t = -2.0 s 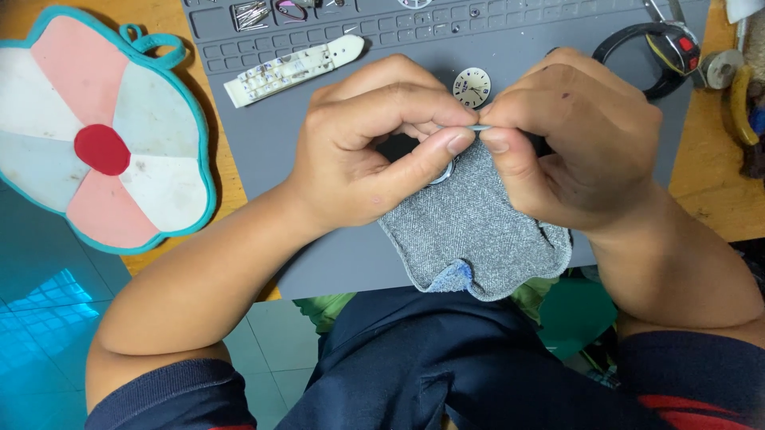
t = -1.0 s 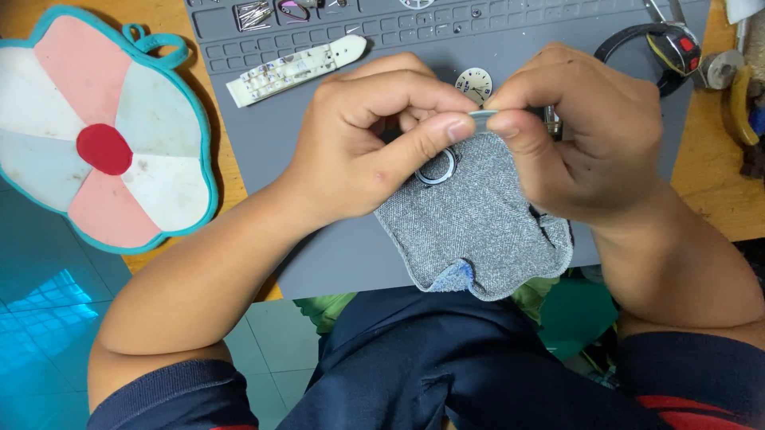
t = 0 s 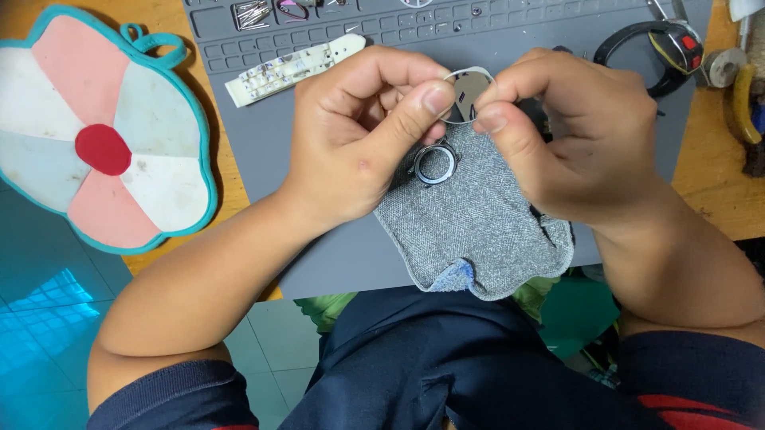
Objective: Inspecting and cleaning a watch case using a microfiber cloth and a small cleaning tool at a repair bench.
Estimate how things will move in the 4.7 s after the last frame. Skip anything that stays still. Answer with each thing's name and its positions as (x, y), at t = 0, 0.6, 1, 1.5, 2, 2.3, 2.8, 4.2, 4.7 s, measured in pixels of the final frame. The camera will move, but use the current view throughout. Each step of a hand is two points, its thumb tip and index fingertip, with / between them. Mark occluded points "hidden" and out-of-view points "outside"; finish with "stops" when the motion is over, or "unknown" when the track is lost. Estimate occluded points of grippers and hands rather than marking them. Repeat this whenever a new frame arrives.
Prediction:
clear round watch crystal: (467, 96) (476, 94) (479, 95) (476, 114) (469, 96) (475, 105) (485, 128) (460, 138) (443, 131)
left hand: (441, 98)/(441, 87) (451, 106)/(447, 91) (451, 107)/(452, 92) (452, 121)/(453, 95) (445, 96)/(440, 108) (450, 103)/(440, 118) (419, 133)/(492, 88) (464, 179)/(495, 140) (474, 150)/(476, 151)
right hand: (487, 104)/(487, 115) (498, 100)/(499, 115) (498, 95)/(506, 101) (508, 108)/(503, 107) (454, 145)/(539, 32) (441, 131)/(555, 34) (463, 144)/(588, 43) (450, 124)/(481, 105) (447, 116)/(459, 109)

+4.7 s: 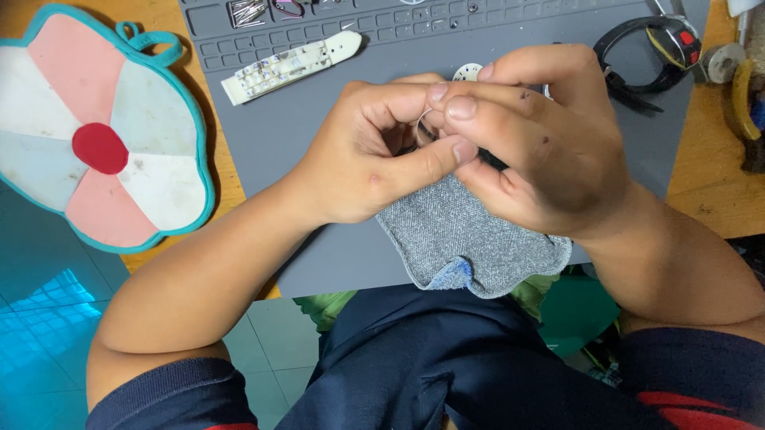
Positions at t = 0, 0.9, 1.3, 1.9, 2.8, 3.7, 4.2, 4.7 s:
clear round watch crystal: (440, 128) (434, 125) (436, 125) (472, 86) (419, 99) (425, 101) (421, 104) (415, 105)
silver metal watch case: (432, 160) (432, 160) (432, 160) (424, 160) (417, 101) (419, 101) (414, 102) (409, 97)
left hand: (471, 146)/(473, 147) (466, 136)/(470, 139) (469, 138)/(467, 145) (435, 186)/(426, 126) (392, 131)/(423, 68) (399, 126)/(417, 72) (400, 117)/(422, 81) (393, 126)/(407, 76)
right hand: (444, 113)/(455, 104) (447, 111)/(452, 96) (451, 115)/(456, 91) (440, 106)/(516, 28) (413, 128)/(439, 44) (412, 129)/(430, 60) (405, 138)/(418, 61) (459, 106)/(456, 44)

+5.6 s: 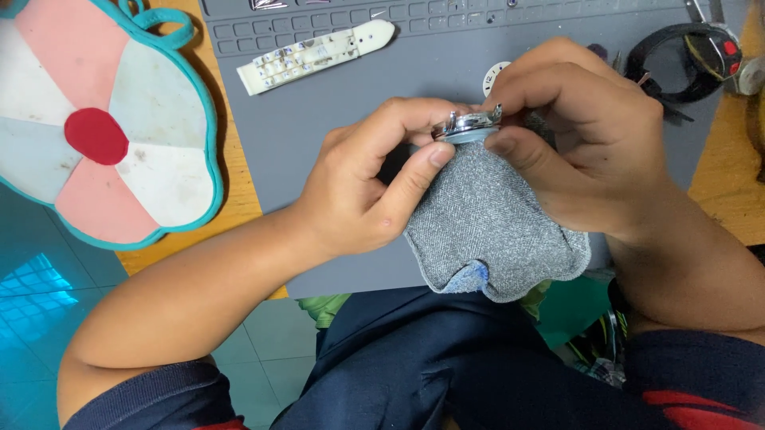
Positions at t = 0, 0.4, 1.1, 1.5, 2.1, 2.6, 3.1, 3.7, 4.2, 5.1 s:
clear round watch crystal: (467, 135) (464, 138) (451, 142) (456, 144) (465, 154) (477, 150) (468, 125) (452, 119) (553, 41) (487, 79)
silver metal watch case: (467, 125) (464, 132) (452, 132) (457, 134) (464, 146) (477, 143) (468, 122) (449, 116) (445, 121) (451, 101)
left hand: (445, 148)/(460, 116) (453, 150)/(466, 116) (446, 135)/(452, 131) (451, 139)/(453, 147) (462, 156)/(466, 155) (451, 165)/(487, 122) (452, 157)/(468, 109) (454, 145)/(460, 125) (443, 136)/(448, 127) (435, 120)/(460, 93)
right hand: (492, 137)/(491, 110) (484, 146)/(485, 113) (488, 130)/(471, 119) (477, 140)/(469, 124) (475, 154)/(480, 147) (490, 150)/(504, 138) (483, 128)/(498, 83) (484, 102)/(479, 107) (608, 20)/(586, 12) (500, 98)/(510, 72)

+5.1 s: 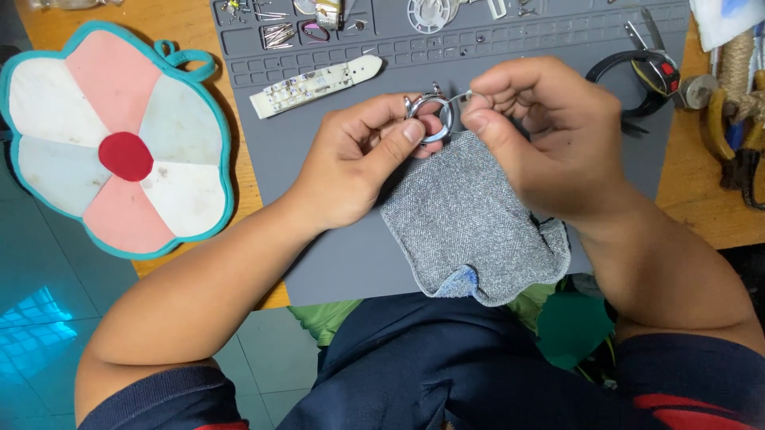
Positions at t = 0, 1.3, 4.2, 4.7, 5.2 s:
clear round watch crystal: (458, 98) hidden hidden hidden outside
silver metal watch case: (429, 117) (440, 131) (408, 104) stops
left hand: (416, 132)/(437, 111) (429, 151)/(446, 124) (387, 101)/(414, 96) (389, 105)/(416, 99) (392, 109)/(421, 103)
right hand: (470, 113)/(475, 92) (445, 133)/(449, 106) unknown

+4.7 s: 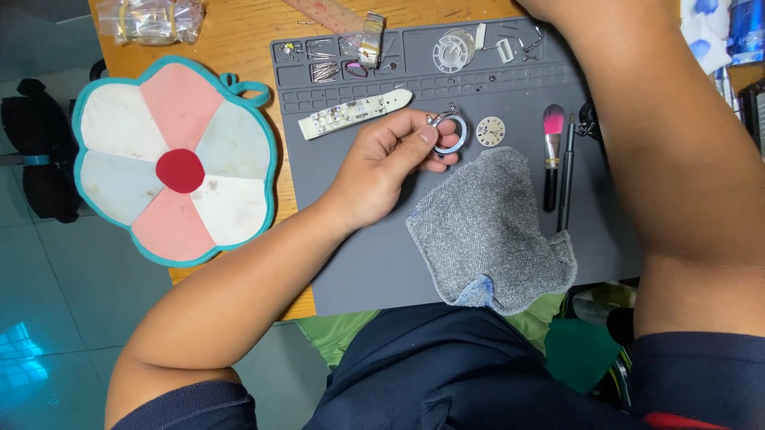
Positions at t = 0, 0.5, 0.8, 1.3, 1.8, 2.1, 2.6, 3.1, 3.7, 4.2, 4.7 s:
clear round watch crystal: hidden (507, 3) (474, 138) (459, 137) (456, 140) (454, 139) hidden hidden hidden hidden hidden
left hand: (431, 132)/(451, 128) (433, 136)/(454, 131) (428, 134)/(449, 119) (448, 162)/(460, 133) (446, 160)/(461, 133) (447, 160)/(461, 133) (448, 160)/(461, 137) (448, 156)/(458, 139) (446, 155)/(459, 132) (443, 157)/(458, 134) (439, 154)/(455, 124)

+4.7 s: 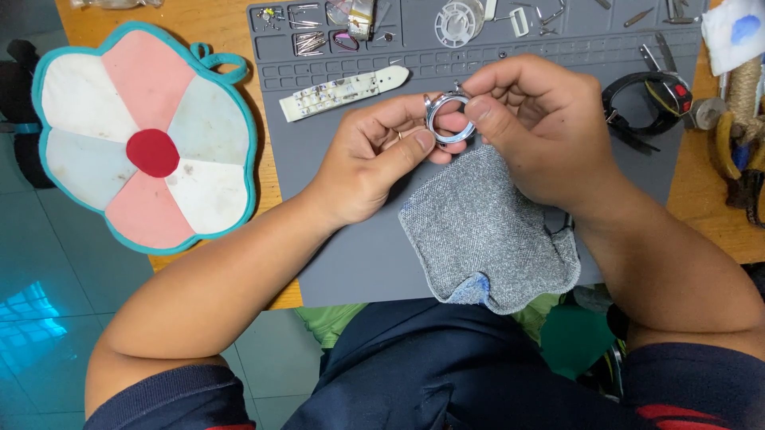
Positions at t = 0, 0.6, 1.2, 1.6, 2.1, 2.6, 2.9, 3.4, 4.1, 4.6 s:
left hand: (431, 138)/(453, 103) (441, 141)/(457, 107) (439, 135)/(455, 112) (437, 131)/(454, 108) (436, 129)/(452, 106) (437, 129)/(450, 107) (430, 127)/(448, 104) (432, 127)/(450, 106) (442, 139)/(446, 111) (435, 133)/(453, 122)
right hand: (473, 104)/(470, 88) (472, 103)/(468, 86) (468, 102)/(465, 88) (464, 115)/(463, 87) (464, 111)/(461, 87) (466, 111)/(461, 83) (453, 122)/(463, 95) (462, 115)/(465, 97) (457, 124)/(463, 99) (468, 119)/(459, 97)

